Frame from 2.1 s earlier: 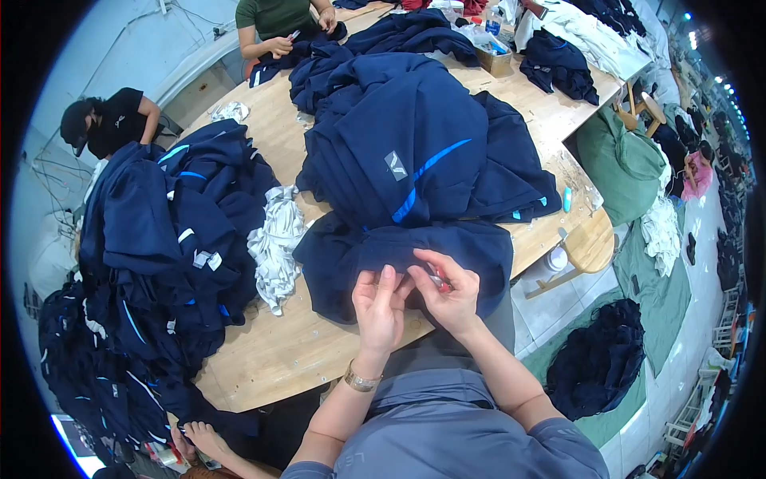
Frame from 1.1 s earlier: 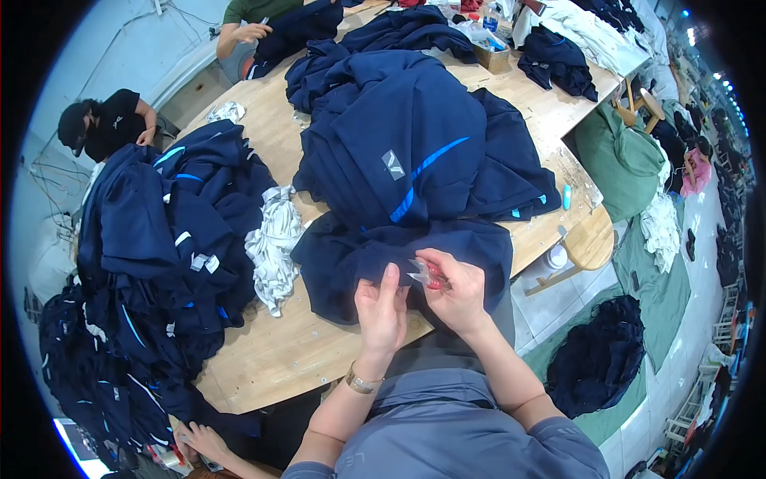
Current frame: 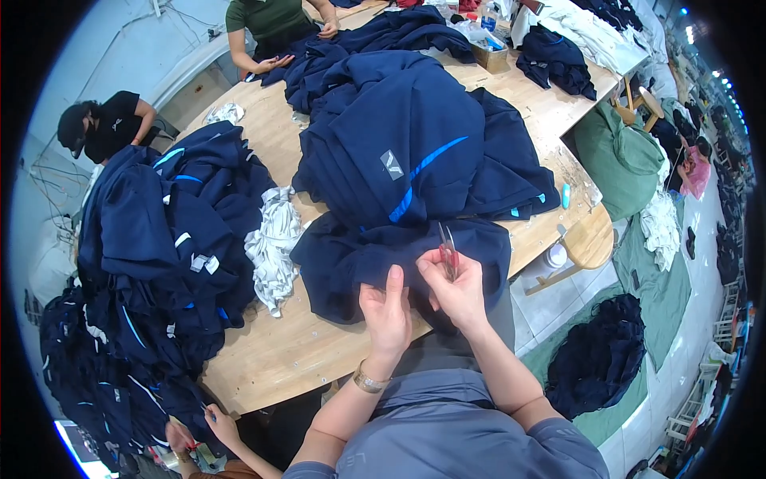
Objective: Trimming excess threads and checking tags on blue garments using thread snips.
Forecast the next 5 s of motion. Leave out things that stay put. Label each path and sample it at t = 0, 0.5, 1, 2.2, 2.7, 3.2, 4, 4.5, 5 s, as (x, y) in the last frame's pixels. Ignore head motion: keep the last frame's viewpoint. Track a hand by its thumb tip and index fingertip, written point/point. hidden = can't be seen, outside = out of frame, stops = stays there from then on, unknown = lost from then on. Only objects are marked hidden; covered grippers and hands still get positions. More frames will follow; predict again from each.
red-handled thread snips: (449, 251) (445, 252) (438, 261) (460, 252) (470, 241) (485, 235) (489, 243) (458, 265) (475, 264)
navy garment with blue trim: (401, 266) (401, 267) (401, 268) (404, 266) (411, 268) (409, 279) (398, 280) stops
left hand: (388, 270)/(392, 261) (401, 275)/(398, 266) (379, 262)/(390, 254) (411, 291)/(411, 281) (417, 280)/(410, 258) (410, 279)/(401, 271) (409, 269)/(399, 273) (425, 275)/(411, 279) (406, 267)/(398, 270)
right hand: (424, 260)/(422, 266) (422, 265)/(425, 271) (427, 274)/(437, 269) (435, 264)/(451, 247) (458, 293)/(473, 270) (450, 244)/(467, 239) (452, 254)/(470, 257) (436, 267)/(450, 261) (433, 273)/(456, 277)

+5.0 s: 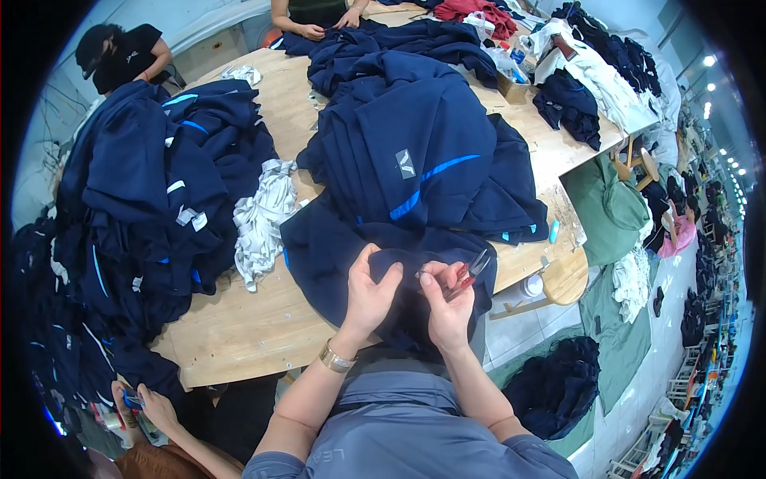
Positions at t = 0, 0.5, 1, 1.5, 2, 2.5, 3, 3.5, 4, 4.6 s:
red-handled thread snips: (468, 274) (439, 274) (438, 281) (433, 279) (468, 281) (416, 362) (441, 288) (441, 290) (456, 291) (455, 311)
left hand: (399, 264)/(391, 266) (390, 262)/(382, 253) (396, 275)/(381, 264) (400, 280)/(383, 268) (398, 270)/(382, 265) (392, 259)/(376, 255) (395, 264)/(378, 258) (402, 271)/(385, 264) (403, 268)/(385, 263) (394, 263)/(376, 260)
right hand: (426, 275)/(447, 283) (427, 288)/(449, 279) (429, 295)/(451, 279) (430, 294)/(447, 279) (433, 288)/(446, 262) (401, 348)/(413, 328) (432, 300)/(455, 288) (434, 304)/(456, 290) (423, 302)/(440, 272) (429, 325)/(429, 322)

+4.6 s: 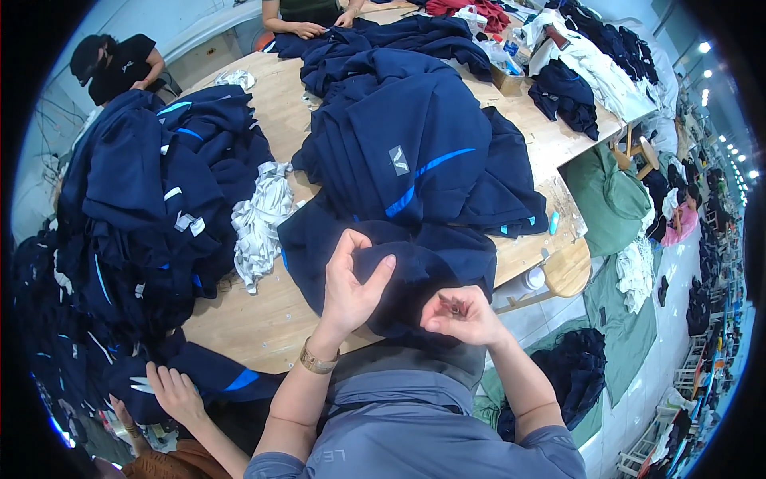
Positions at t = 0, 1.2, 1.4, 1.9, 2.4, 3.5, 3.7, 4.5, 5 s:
red-handled thread snips: (452, 307) (444, 284) (444, 283) (441, 279) (440, 280) (443, 280) (441, 284) (445, 293) (416, 351)
left hand: (390, 259)/(371, 257) (397, 266)/(377, 259) (398, 266)/(378, 259) (399, 266)/(378, 259) (400, 268)/(380, 260) (401, 269)/(381, 261) (398, 267)/(379, 261) (397, 264)/(378, 258) (381, 252)/(369, 246)
right hand: (427, 321)/(427, 318) (442, 299)/(468, 285) (441, 298)/(467, 285) (437, 296)/(460, 280) (436, 298)/(457, 280) (436, 299)/(457, 285) (438, 300)/(461, 285) (422, 302)/(433, 272) (402, 332)/(410, 319)

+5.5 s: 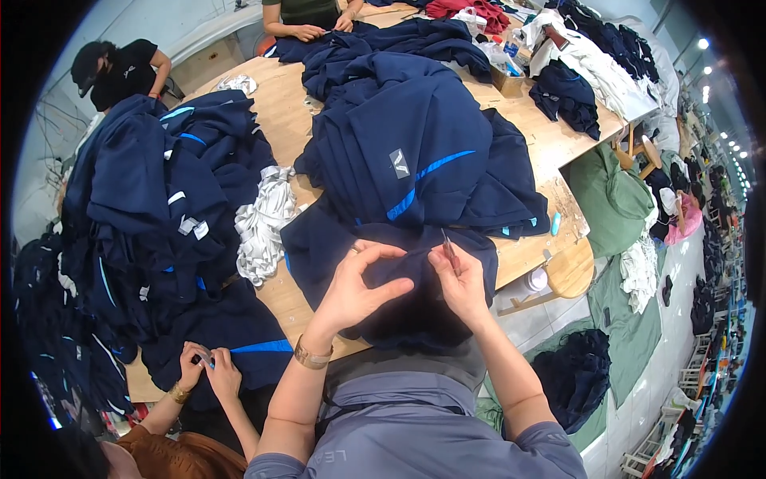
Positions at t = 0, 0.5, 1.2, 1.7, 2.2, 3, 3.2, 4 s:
red-handled thread snips: (451, 253) (446, 262) (460, 250) (431, 264) (437, 258) (438, 228) (453, 215) (433, 261)
left hand: (402, 271)/(398, 255) (401, 272)/(400, 257) (394, 281)/(405, 256) (392, 287)/(406, 262) (393, 287)/(408, 263) (397, 274)/(402, 255) stops
right hand: (429, 255)/(431, 262) (417, 263)/(421, 250) (451, 265)/(448, 267) (423, 279)/(444, 264) (425, 277)/(445, 262) (419, 241)/(420, 247) (435, 229)/(430, 240) (423, 276)/(447, 265)

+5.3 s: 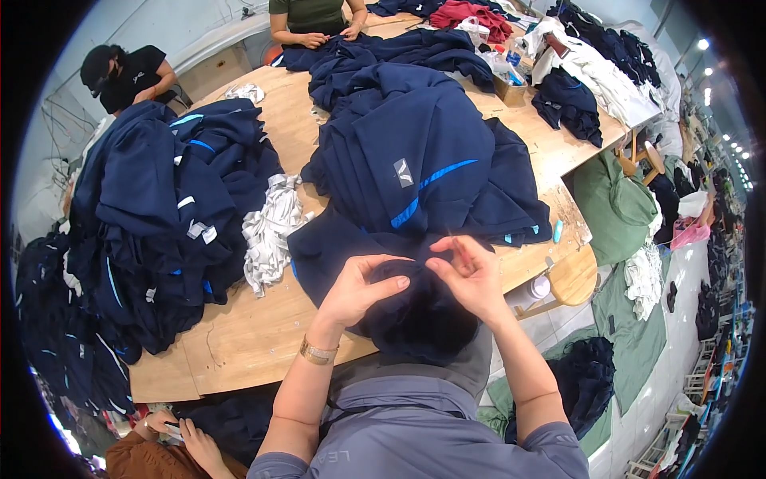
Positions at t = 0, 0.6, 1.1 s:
red-handled thread snips: (462, 254) (479, 246) (442, 269)
right hand: (429, 264)/(438, 251) (452, 252)/(449, 253) (431, 282)/(452, 274)

